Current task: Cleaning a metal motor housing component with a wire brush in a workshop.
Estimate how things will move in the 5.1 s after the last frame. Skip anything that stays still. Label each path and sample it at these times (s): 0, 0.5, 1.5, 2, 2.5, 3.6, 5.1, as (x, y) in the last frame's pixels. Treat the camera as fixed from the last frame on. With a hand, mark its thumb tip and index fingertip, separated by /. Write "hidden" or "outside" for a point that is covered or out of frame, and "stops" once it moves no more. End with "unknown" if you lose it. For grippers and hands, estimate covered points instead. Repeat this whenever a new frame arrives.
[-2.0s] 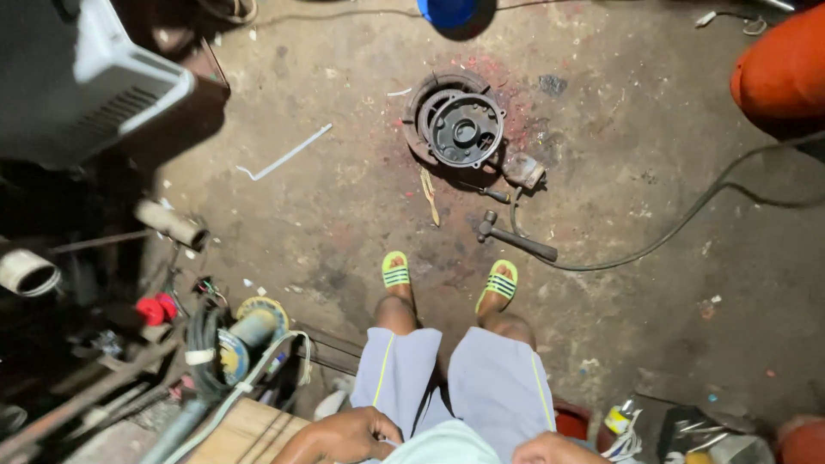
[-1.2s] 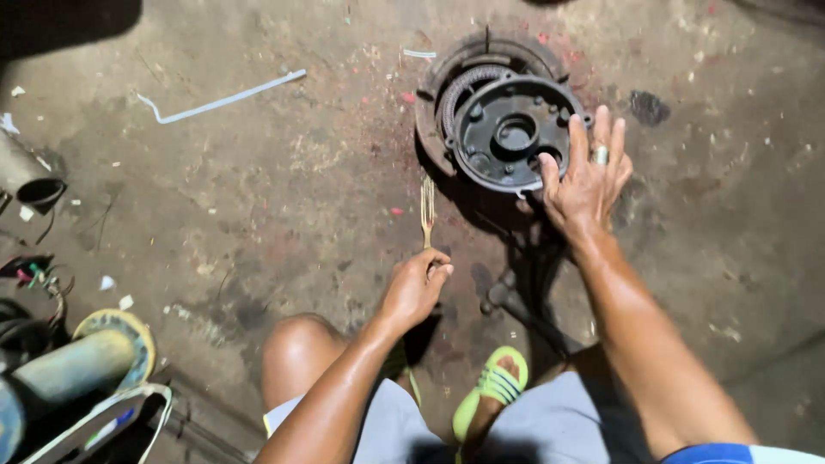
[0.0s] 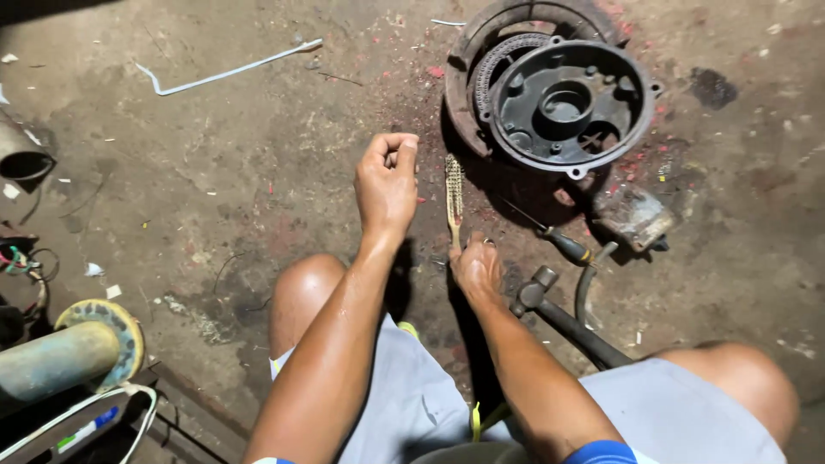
wooden-handled wire brush: (455, 211) (452, 213) (572, 205) (529, 155) (486, 158) (521, 161) (506, 101)
left hand: (409, 148)/(416, 146) (412, 144)/(418, 142) (425, 68)/(431, 70) (401, 66)/(409, 67) (404, 72)/(409, 70) (411, 69)/(419, 70) (411, 74)/(421, 76)
right hand: (456, 253)/(469, 250) (450, 256)/(459, 255) (604, 247)/(597, 211) (554, 196)/(552, 164) (513, 188)/(504, 159) (548, 189)/(545, 161) (515, 145)/(513, 119)

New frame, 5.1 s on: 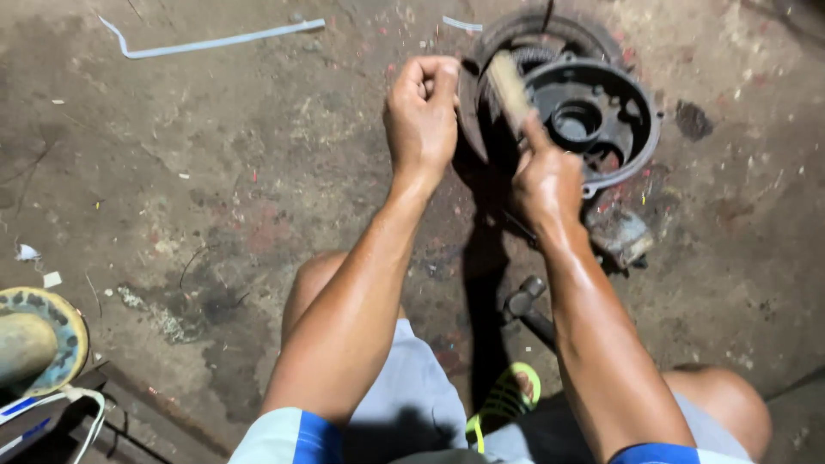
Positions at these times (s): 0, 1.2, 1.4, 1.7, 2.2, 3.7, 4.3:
wooden-handled wire brush: (521, 113) (539, 200) (499, 134) (575, 227) (531, 184) (638, 225) (631, 225)
left hand: (447, 75)/(455, 78) (435, 71)/(440, 70) (447, 79)/(455, 78) (431, 78)/(437, 75) (453, 81)/(459, 82) (469, 90)/(474, 93) (470, 85)/(476, 89)
right hand: (529, 158)/(527, 133) (555, 256)/(550, 214) (512, 167)/(509, 140) (592, 266)/(598, 227) (543, 216)/(545, 183) (638, 269)/(644, 235) (635, 264)/(655, 232)

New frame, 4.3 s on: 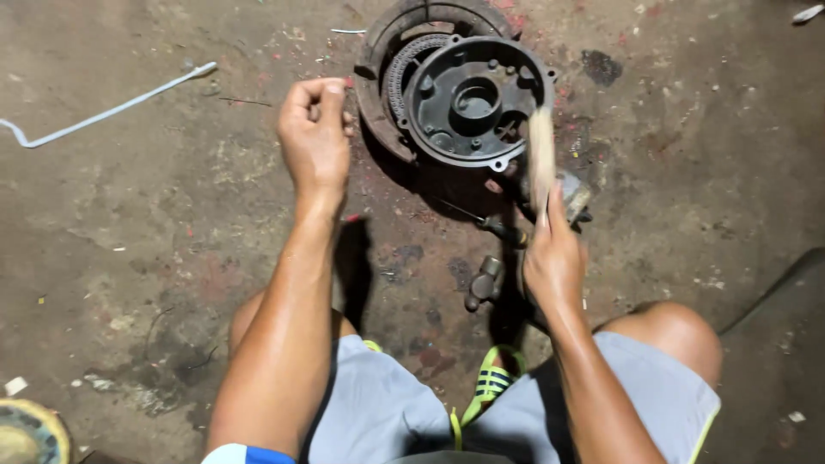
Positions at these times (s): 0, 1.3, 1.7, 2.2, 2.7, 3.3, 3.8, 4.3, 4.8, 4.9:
wooden-handled wire brush: (543, 178) (558, 103) (577, 105) (573, 107) (561, 125) (529, 97) (477, 112) (485, 115) (491, 125) (506, 113)
right hand: (555, 215)/(567, 178) (580, 133)/(573, 104) (595, 137)/(594, 108) (602, 130)/(601, 101) (593, 155)/(590, 125) (554, 128)/(558, 97) (495, 132)/(490, 107) (513, 130)/(514, 111) (518, 139)/(516, 121) (535, 123)/(533, 112)

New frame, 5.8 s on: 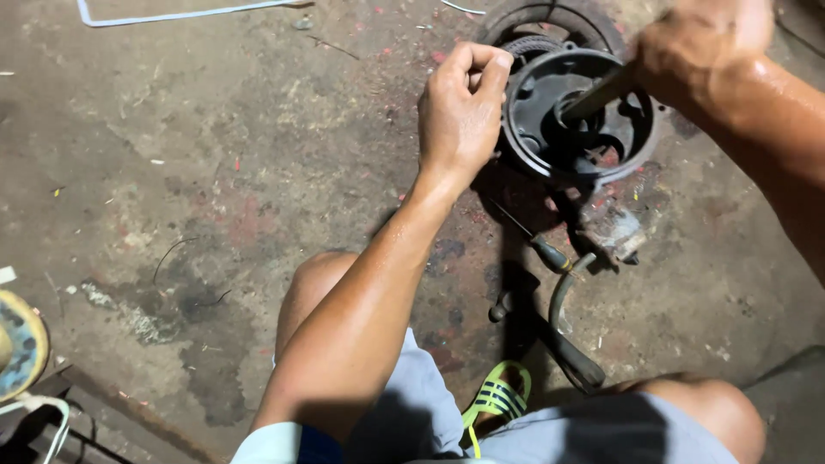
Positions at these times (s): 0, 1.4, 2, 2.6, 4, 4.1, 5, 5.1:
wooden-handled wire brush: (616, 85) (619, 54) (624, 37) hidden (712, 34) (699, 30) (646, 47) (632, 31)
left hand: (500, 62)/(503, 70) (501, 70)/(504, 82) (500, 76)/(505, 80) (509, 82)/(511, 87) (516, 78)/(517, 86) (521, 80)/(521, 90) (518, 96)/(521, 99) (526, 94)/(526, 101)
right hand: (628, 49)/(677, 69) (613, 18)/(633, 35) outside outside outside outside outside outside

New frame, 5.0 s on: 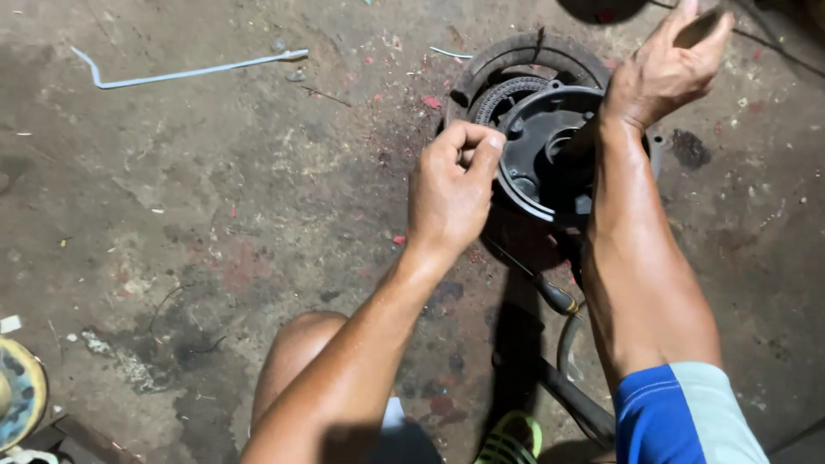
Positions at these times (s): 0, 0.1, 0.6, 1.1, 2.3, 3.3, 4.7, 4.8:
wooden-handled wire brush: (634, 93) (619, 78) (623, 118) (633, 155) (558, 191) (594, 213) (545, 203) (524, 178)
left hand: (494, 151)/(499, 153) (500, 150)/(503, 155) (477, 139)/(481, 152) (489, 140)/(496, 152) (497, 140)/(501, 149) (472, 127)/(476, 138) (470, 124)/(476, 125) (470, 124)/(474, 123)
right hand: (681, 1)/(681, 19) outside/(648, 9) (650, 51)/(669, 31) (658, 123)/(671, 123) (580, 225)/(580, 202) (622, 236)/(616, 214) (549, 228)/(534, 202) (526, 215)/(527, 196)

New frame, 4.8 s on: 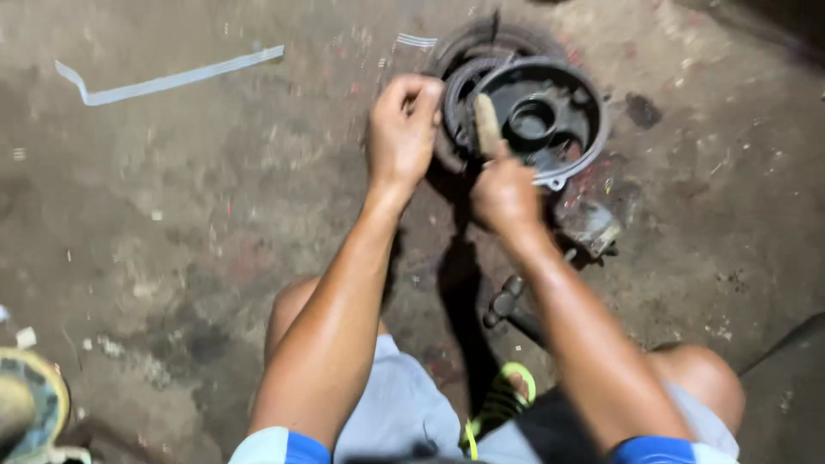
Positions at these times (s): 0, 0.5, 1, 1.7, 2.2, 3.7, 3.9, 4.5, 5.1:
wooden-handled wire brush: (491, 139) (482, 124) (513, 89) (501, 91) (507, 147) (525, 77) (514, 86) (619, 83) (650, 114)
left hand: (437, 91)/(440, 91) (408, 103)/(415, 102) (414, 107)/(420, 108) (400, 102)/(406, 105) (394, 85)/(397, 85) (428, 85)/(433, 83) (436, 86)/(440, 87) (420, 91)/(424, 93) (427, 84)/(433, 87)
right hand: (496, 171)/(496, 156) (500, 162)/(491, 133) (536, 112)/(511, 98) (527, 112)/(505, 92) (547, 159)/(514, 133) (547, 98)/(546, 102) (546, 112)/(543, 114) (631, 115)/(619, 85) (669, 149)/(666, 117)

